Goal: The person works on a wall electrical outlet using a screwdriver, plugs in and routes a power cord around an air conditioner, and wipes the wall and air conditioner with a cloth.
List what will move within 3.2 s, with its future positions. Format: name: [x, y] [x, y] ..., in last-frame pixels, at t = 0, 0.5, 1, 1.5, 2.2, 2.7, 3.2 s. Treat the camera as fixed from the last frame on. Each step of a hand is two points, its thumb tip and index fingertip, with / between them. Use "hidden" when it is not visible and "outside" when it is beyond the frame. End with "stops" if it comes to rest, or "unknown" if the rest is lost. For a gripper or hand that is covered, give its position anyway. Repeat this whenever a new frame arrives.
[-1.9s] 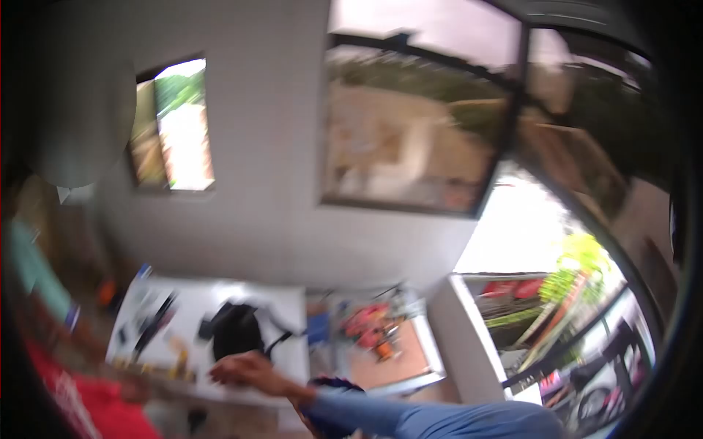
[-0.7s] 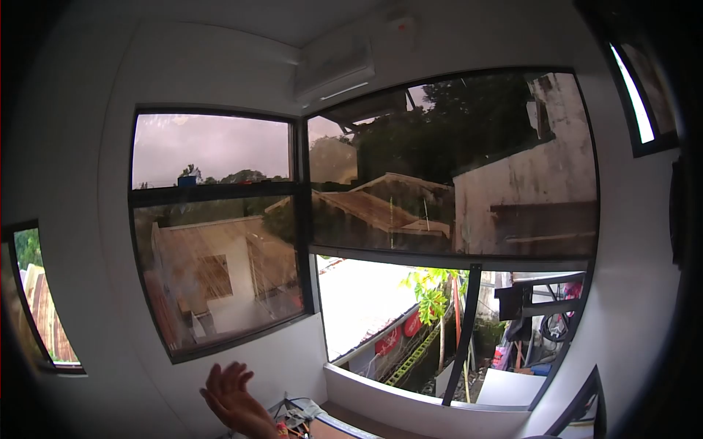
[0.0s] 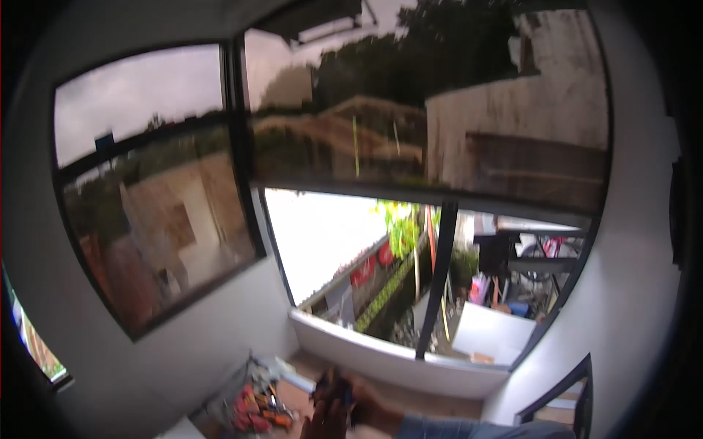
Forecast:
dark blue cloth: [345, 395] outside [377, 404] [339, 339] [254, 239] [218, 185] [254, 124]
left hand: [318, 420]/[332, 401] [407, 432]/[402, 420] [358, 375]/[370, 364] [320, 366]/[327, 356] [212, 274]/[221, 272] [218, 198]/[225, 196] [251, 132]/[260, 134]
right hand: [348, 365]/[327, 371] [370, 432]/[366, 435] [377, 392]/[353, 402] [347, 329]/[324, 334] [206, 177]/[194, 180] [219, 167]/[218, 169] [250, 118]/[252, 117]

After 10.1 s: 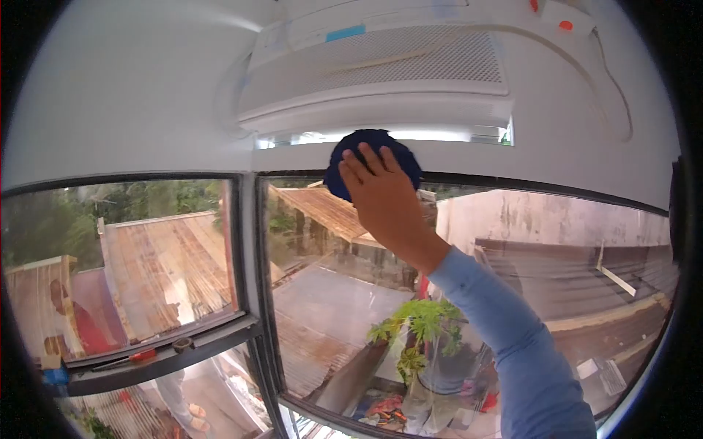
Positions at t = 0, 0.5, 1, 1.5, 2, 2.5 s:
dark blue cloth: hidden [269, 167] [327, 174] [406, 167] [489, 164] [437, 163]

